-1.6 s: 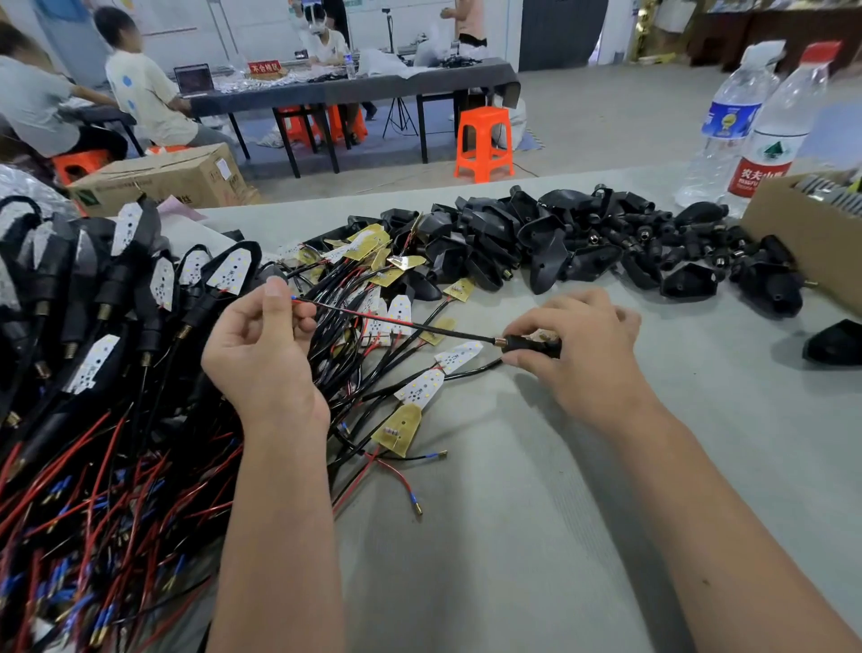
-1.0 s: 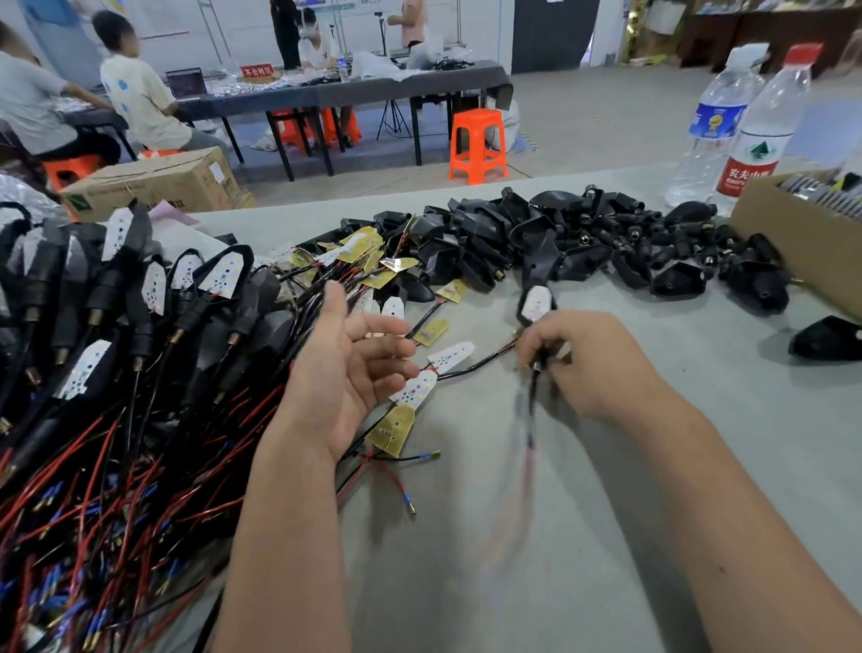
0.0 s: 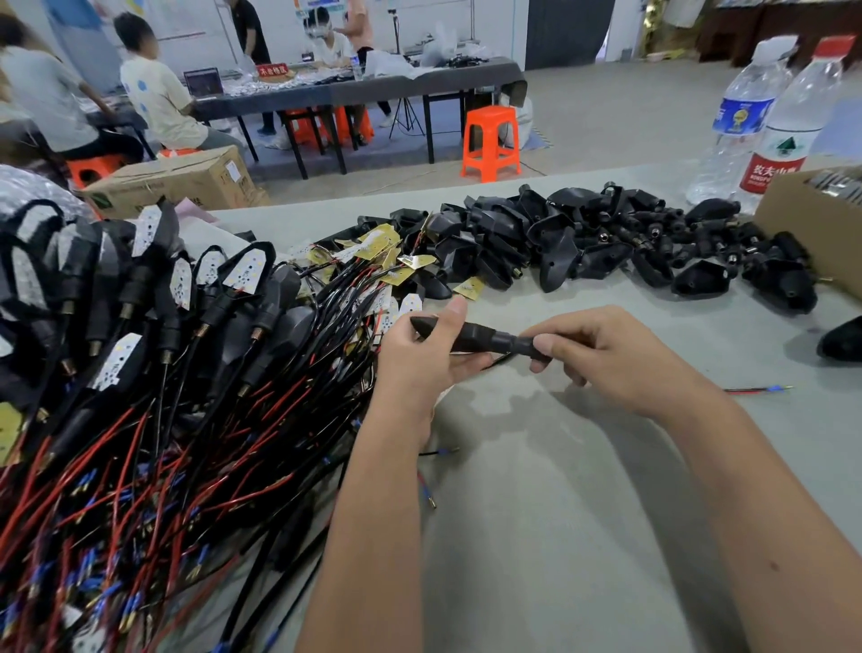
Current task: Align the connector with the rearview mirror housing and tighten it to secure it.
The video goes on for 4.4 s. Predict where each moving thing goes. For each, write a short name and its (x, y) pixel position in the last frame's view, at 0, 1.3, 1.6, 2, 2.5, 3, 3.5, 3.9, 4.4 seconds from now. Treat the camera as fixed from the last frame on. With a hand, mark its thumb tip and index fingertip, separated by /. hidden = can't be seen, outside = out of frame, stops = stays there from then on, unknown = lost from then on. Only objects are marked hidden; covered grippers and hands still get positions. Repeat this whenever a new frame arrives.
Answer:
black mirror housing with white LED board and cable: (444, 333) (445, 340) (443, 339) (438, 342) (444, 341) (447, 341) (425, 344) (427, 345) (442, 354)
black cylindrical connector: (516, 346) (519, 338) (517, 333) (515, 341) (516, 336) (509, 340) (488, 342) (490, 348) (499, 362)
left hand: (462, 302)/(457, 324) (447, 317)/(448, 331) (448, 333)/(457, 336) (448, 348)/(450, 343) (426, 333)/(446, 336) (427, 339)/(453, 339) (403, 339)/(432, 337) (402, 336)/(431, 338) (417, 340)/(449, 347)
right hand: (538, 337)/(517, 344) (524, 352)/(526, 324) (521, 347)/(528, 320) (517, 355)/(523, 328) (520, 353)/(527, 322) (513, 358)/(518, 331) (538, 347)/(541, 362) (534, 361)/(534, 364) (517, 370)/(518, 366)

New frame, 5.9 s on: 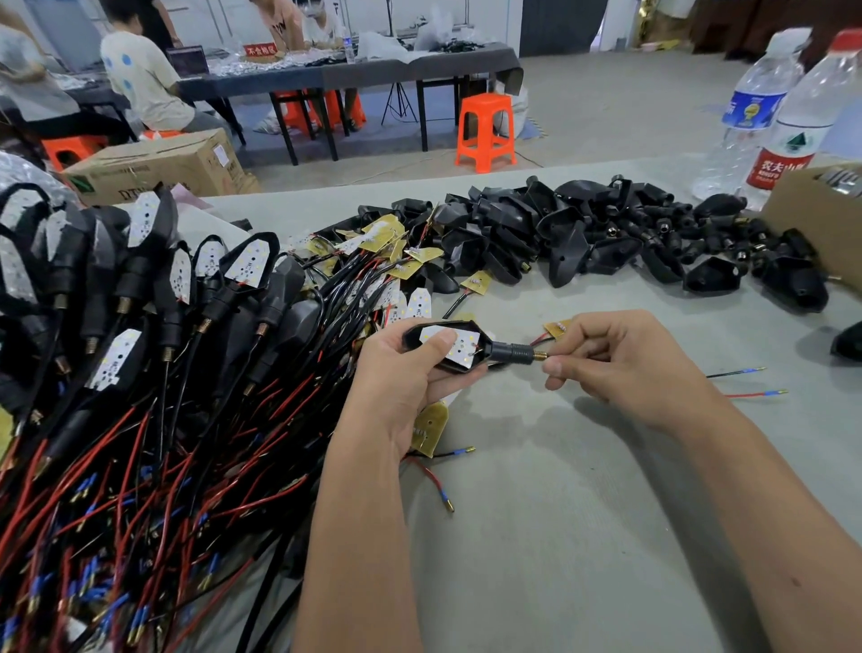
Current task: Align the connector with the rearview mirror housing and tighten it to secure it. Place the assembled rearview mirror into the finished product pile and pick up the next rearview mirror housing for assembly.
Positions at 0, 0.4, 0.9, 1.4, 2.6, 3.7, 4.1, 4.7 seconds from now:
black mirror housing with white LED board and cable: (451, 345) (454, 353) (455, 349) (464, 245) (148, 224) stops
black cylindrical connector: (513, 353) (512, 364) (512, 362) (487, 295) (128, 286) stops
red and black cable with white LED board: hidden hidden hidden hidden hidden (718, 288) (716, 287) (685, 295)
black mirror housing shell: hidden hidden hidden hidden hidden (523, 262) (532, 301) (547, 365)
left hand: (450, 340)/(457, 337) (456, 347)/(459, 346) (456, 340)/(465, 343) (454, 295)/(485, 327) (339, 329)/(343, 331) (525, 285)/(521, 251) (516, 291)/(492, 319) (529, 370)/(530, 311)
right hand: (542, 365)/(555, 368) (530, 377)/(527, 366) (529, 379)/(523, 366) (490, 295)/(489, 318) (352, 311)/(361, 316) (670, 283)/(668, 294) (658, 292)/(660, 295) (604, 308)/(627, 299)

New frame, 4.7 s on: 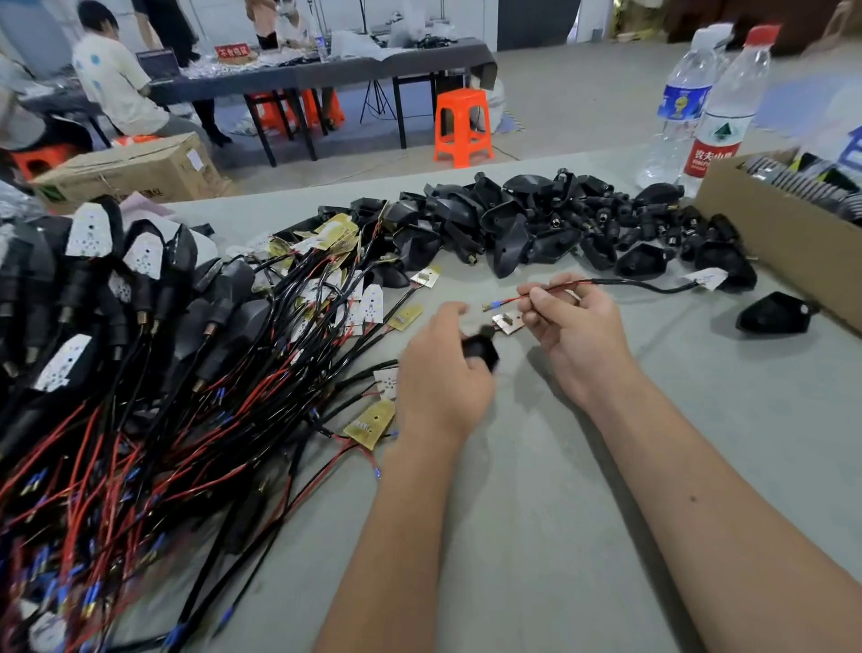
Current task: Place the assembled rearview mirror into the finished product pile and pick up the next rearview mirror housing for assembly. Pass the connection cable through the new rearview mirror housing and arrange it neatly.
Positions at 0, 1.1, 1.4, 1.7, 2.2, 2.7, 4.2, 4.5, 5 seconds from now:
red and black cable with white LED board: (599, 281) (570, 288) (568, 286) (572, 286) (568, 290) (556, 272) (435, 344) (465, 384) (461, 359)
black mirror housing shell: (480, 351) (471, 321) (473, 321) (475, 320) (486, 323) (498, 309) (542, 296) (516, 324) (504, 323)
left hand: (461, 357)/(464, 302) (441, 327)/(467, 331) (441, 327)/(458, 317) (447, 327)/(453, 322) (462, 330)/(465, 323) (448, 318)/(452, 314) (297, 324)/(291, 313) (464, 316)/(451, 310) (505, 360)/(476, 345)
right hand: (531, 296)/(549, 287) (494, 312)/(498, 311) (496, 314)/(500, 312) (498, 311)/(505, 308) (491, 318)/(498, 313) (509, 273)/(526, 276) (566, 255)/(550, 275) (527, 256)/(511, 292) (549, 258)/(492, 304)

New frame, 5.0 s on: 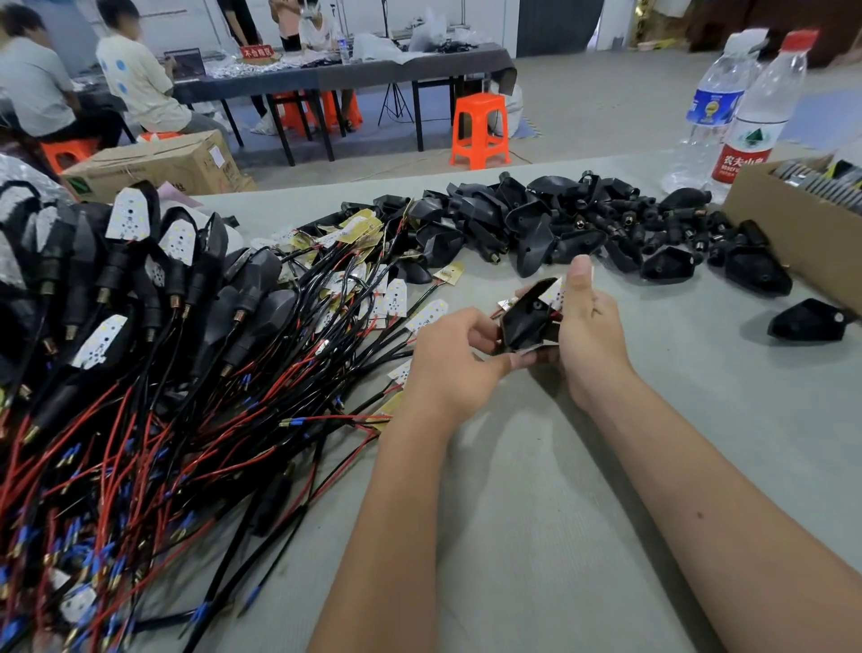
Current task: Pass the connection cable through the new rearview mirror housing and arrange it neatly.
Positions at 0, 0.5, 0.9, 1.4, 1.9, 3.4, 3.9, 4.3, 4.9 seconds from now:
red and black cable with white LED board: (485, 354) (455, 337) (464, 339) (466, 334) (455, 339) (442, 330) (408, 342) (381, 378) (411, 386)
black mirror housing shell: (529, 319) (495, 314) (506, 319) (514, 317) (528, 314) (564, 321) (546, 358) (535, 370) (648, 388)
left hand: (530, 356)/(500, 341) (471, 337)/(465, 327) (483, 346)/(478, 331) (476, 340)/(476, 328) (440, 354)/(443, 346) (367, 284)/(374, 285) (275, 269)/(294, 258) (274, 279)/(291, 275) (348, 287)/(344, 280)
right hand: (578, 255)/(517, 300) (530, 298)/(532, 291) (517, 304)/(530, 297) (519, 302)/(534, 289) (531, 302)/(526, 308) (583, 300)/(573, 312) (554, 343)/(574, 358) (543, 354)/(545, 342) (481, 317)/(494, 332)

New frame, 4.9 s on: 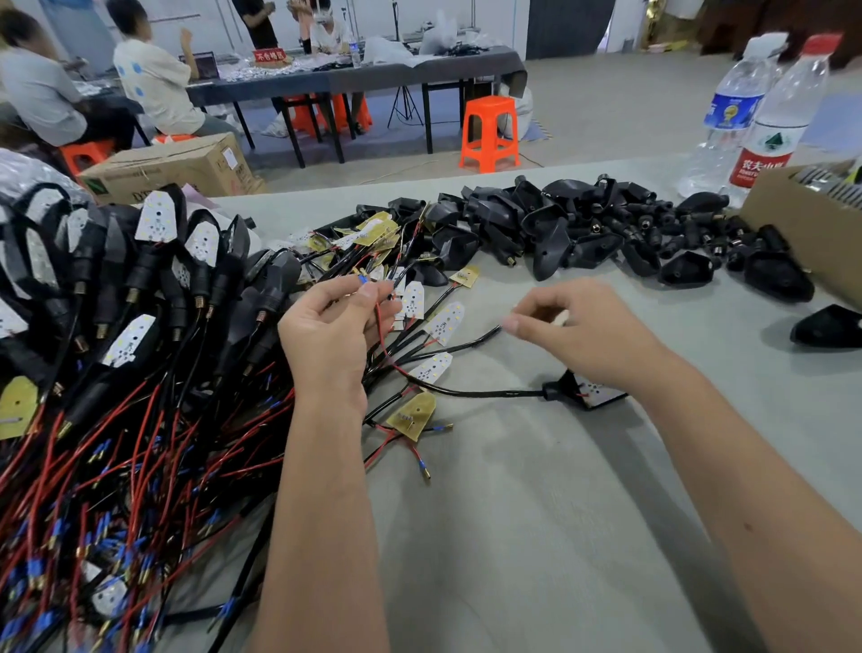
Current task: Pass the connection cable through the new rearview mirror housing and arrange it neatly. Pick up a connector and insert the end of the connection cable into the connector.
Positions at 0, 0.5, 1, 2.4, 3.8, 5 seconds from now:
red and black cable with white LED board: (431, 388) (437, 346) (474, 369) (521, 406) (501, 419) (502, 391)
left hand: (370, 290)/(366, 283) (404, 295)/(393, 296) (401, 297)/(390, 302) (457, 313)/(449, 311) (481, 326)/(481, 323) (476, 315)/(468, 318)
right hand: (501, 321)/(514, 335) (426, 353)/(439, 367) (443, 342)/(445, 351) (487, 278)/(496, 280) (512, 288)/(509, 279) (515, 294)/(515, 267)

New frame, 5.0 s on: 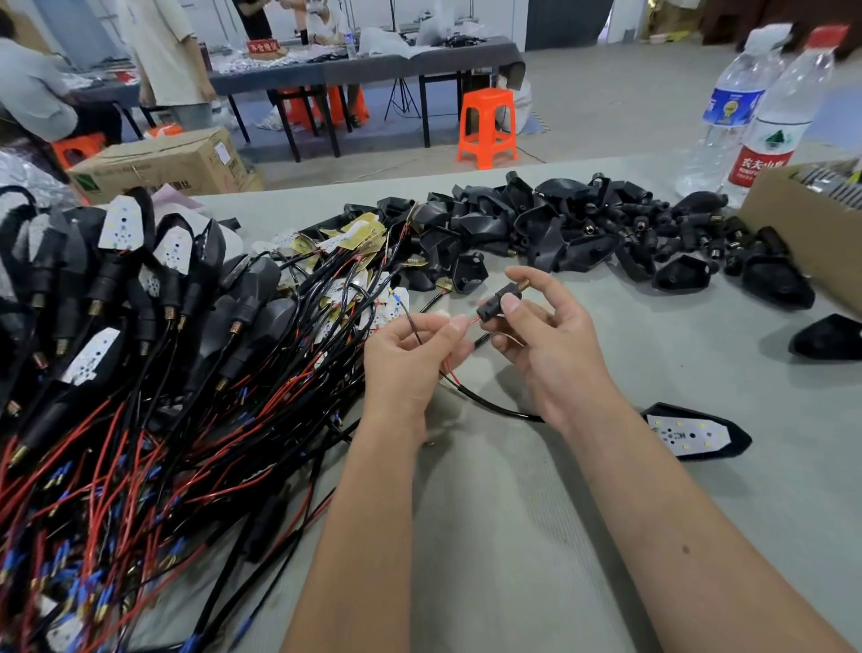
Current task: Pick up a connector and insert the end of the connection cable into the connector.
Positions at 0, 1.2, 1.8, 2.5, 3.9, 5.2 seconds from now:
red and black cable with white LED board: (488, 405) (502, 392) (504, 396) (509, 398) (515, 391) (510, 390)
black cylindrical connector: (500, 302) (489, 311) (499, 309) (509, 305) (514, 319) (498, 322)
left hand: (461, 324)/(453, 328) (477, 345)/(453, 336) (424, 308)/(446, 304) (475, 348)/(469, 343) (479, 336)/(473, 325) (471, 335)/(465, 323)
right hand: (503, 303)/(502, 275) (485, 309)/(478, 300) (496, 309)/(489, 292) (507, 307)/(504, 291) (542, 299)/(517, 304) (525, 297)/(501, 307)

